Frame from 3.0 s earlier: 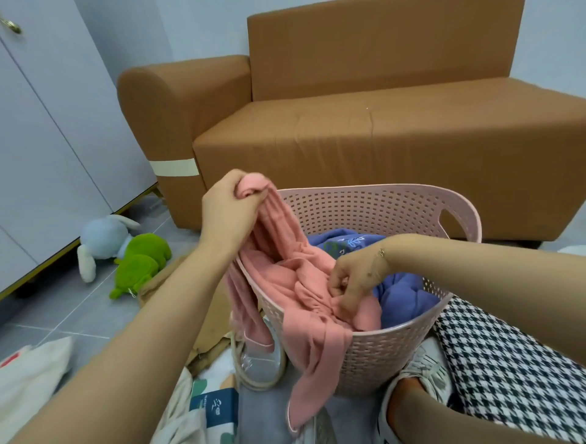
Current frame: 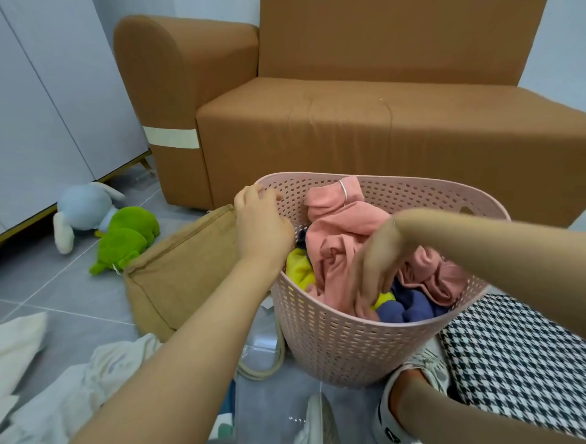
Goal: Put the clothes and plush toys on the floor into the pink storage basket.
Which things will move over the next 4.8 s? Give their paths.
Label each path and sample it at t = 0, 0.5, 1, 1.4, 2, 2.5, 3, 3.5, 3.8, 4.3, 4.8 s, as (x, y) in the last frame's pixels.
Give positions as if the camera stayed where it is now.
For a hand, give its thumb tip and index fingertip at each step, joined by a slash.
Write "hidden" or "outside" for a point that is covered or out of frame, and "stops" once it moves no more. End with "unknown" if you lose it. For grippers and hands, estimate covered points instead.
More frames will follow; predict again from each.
pink garment: (343, 247) (336, 255) (330, 260) (341, 259) stops
light grey-white shirt: (87, 389) (87, 389) (87, 389) (87, 389) outside (118, 438) (124, 356) (231, 264) (268, 237) (302, 247) (319, 266)
pink perforated storage basket: (375, 279) (378, 278) (381, 276) (377, 263) (369, 265) stops

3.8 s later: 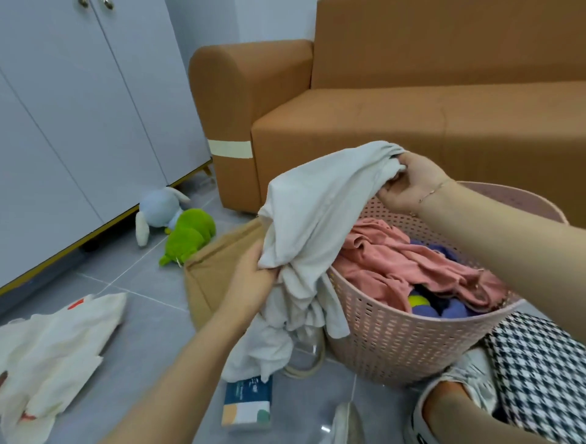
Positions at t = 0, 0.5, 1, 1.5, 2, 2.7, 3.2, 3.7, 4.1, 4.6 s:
light grey-white shirt: (302, 243) (332, 257) (338, 274) (331, 252) (396, 263) (430, 264) (431, 269) (423, 250) stops
pink perforated storage basket: (430, 288) (430, 288) (430, 288) (430, 288) (391, 277) (403, 280) (406, 282) (383, 273) stops
left hand: (283, 250)/(290, 239) (379, 279)/(372, 244) (338, 255)/(293, 209) (348, 202)/(343, 198) (354, 242)/(355, 237) (345, 238)/(350, 235) (338, 223)/(344, 221) (292, 230)/(298, 221) (143, 287)/(155, 282) (107, 327)/(108, 314)
right hand: (384, 157)/(381, 154) (441, 209)/(436, 213) (405, 262)/(397, 256) (427, 235)/(431, 245) (404, 227)/(397, 206) (465, 317)/(451, 288) (462, 325)/(432, 309) (339, 214)/(333, 219) (216, 266)/(211, 271) (143, 309)/(141, 309)

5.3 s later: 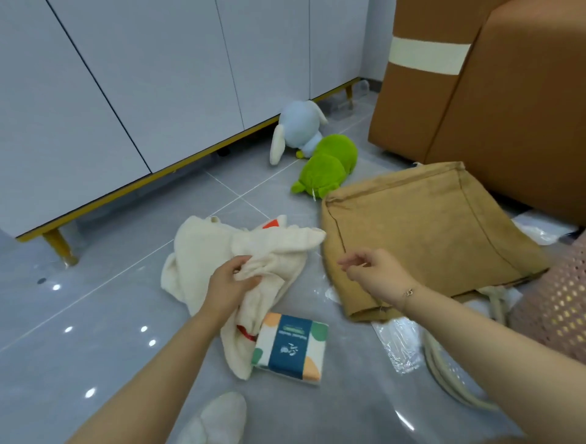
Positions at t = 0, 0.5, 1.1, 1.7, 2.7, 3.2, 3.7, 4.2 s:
cream towel with red label: (270, 261) (369, 255) (542, 219) (525, 241) outside outside outside outside
cream cloth: (194, 261) (194, 261) (231, 267) (333, 257) outside outside outside outside
pink perforated storage basket: (554, 307) (554, 307) (554, 307) (554, 307) (554, 307) (554, 307) (554, 307) outside
left hand: (259, 278)/(258, 262) (376, 226)/(372, 192) (268, 279)/(250, 256) (320, 254)/(317, 244) outside outside outside outside
right hand: (348, 269)/(337, 261) (396, 234)/(395, 213) outside outside/(581, 171) outside outside outside outside

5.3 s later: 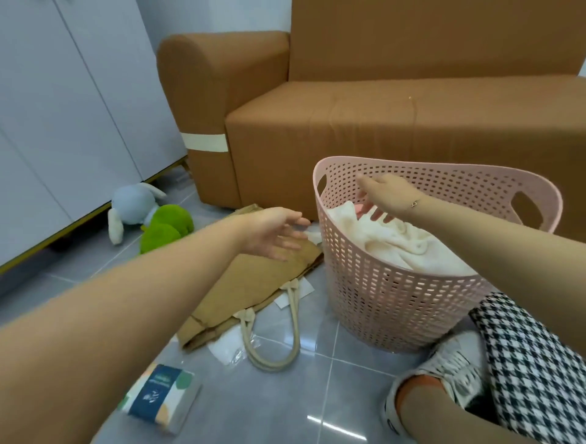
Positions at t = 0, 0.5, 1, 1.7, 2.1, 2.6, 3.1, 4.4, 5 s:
tan tote bag: (247, 279) (227, 263) (226, 269) (206, 273) (188, 308) (97, 282) (87, 318) (97, 318) (92, 328)
pink perforated storage basket: (421, 255) (416, 245) (425, 233) (399, 233) stops
white plastic wrapper: (229, 346) (229, 346) (229, 346) (229, 346) (229, 346) (229, 346) (214, 335) (233, 291) (183, 328)
left hand: (300, 216)/(308, 226) (248, 315)/(255, 304) (238, 323)/(247, 308) (196, 226)/(180, 234) (175, 270)/(170, 272) (42, 187)/(58, 185) (51, 260)/(47, 268) (84, 286)/(84, 292) (87, 256)/(97, 257)
right hand: (358, 173)/(357, 198) (330, 227)/(322, 210) (345, 243)/(339, 227) (281, 272)/(262, 252) (258, 282)/(233, 255) (205, 277)/(195, 266) (216, 344)/(231, 323) (241, 303)/(250, 294) (187, 343)/(196, 338)

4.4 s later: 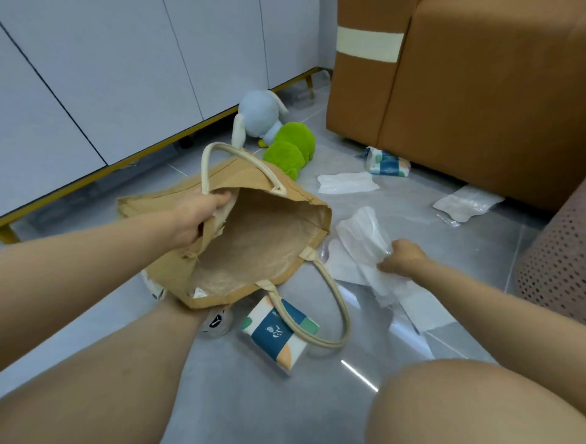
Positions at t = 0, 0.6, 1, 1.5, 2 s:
tan tote bag: (243, 233) (259, 248) (258, 230) (276, 242) (293, 241)
white plastic wrapper: (368, 245) (325, 276) (282, 232) (279, 237) (293, 241)
flat white rectangular wrapper: (426, 307) (426, 307) (426, 307) (426, 307) (407, 303)
left hand: (233, 194)/(229, 200) (255, 161)/(264, 165) (219, 145)/(233, 154) (255, 165)/(264, 175) (268, 166)/(275, 178)
right hand: (380, 264)/(388, 255) (337, 298)/(339, 291) (282, 252)/(293, 250) (382, 267)/(380, 266) (414, 312)/(416, 314)

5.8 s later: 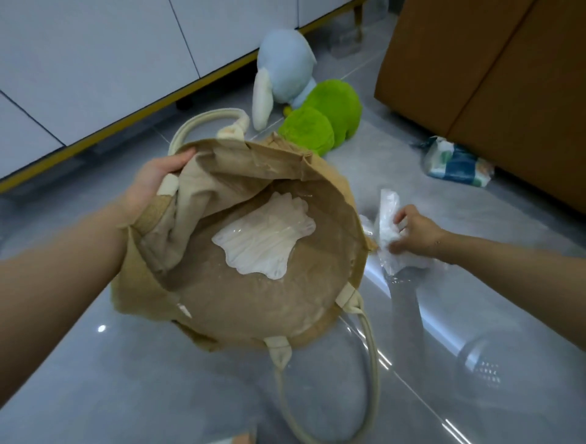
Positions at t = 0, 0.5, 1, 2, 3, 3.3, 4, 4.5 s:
tan tote bag: hidden (255, 236) (255, 242) (250, 293) (255, 259) (268, 234) hidden hidden
white plastic wrapper: hidden (269, 253) (237, 258) hidden hidden hidden hidden hidden
flat white rectangular wrapper: (392, 233) (432, 314) (279, 265) hidden hidden hidden hidden hidden
right hand: (387, 248)/(394, 224) (424, 340)/(378, 311) (303, 257)/(307, 239) outside (406, 228)/(395, 236) (494, 248)/(481, 233) unknown

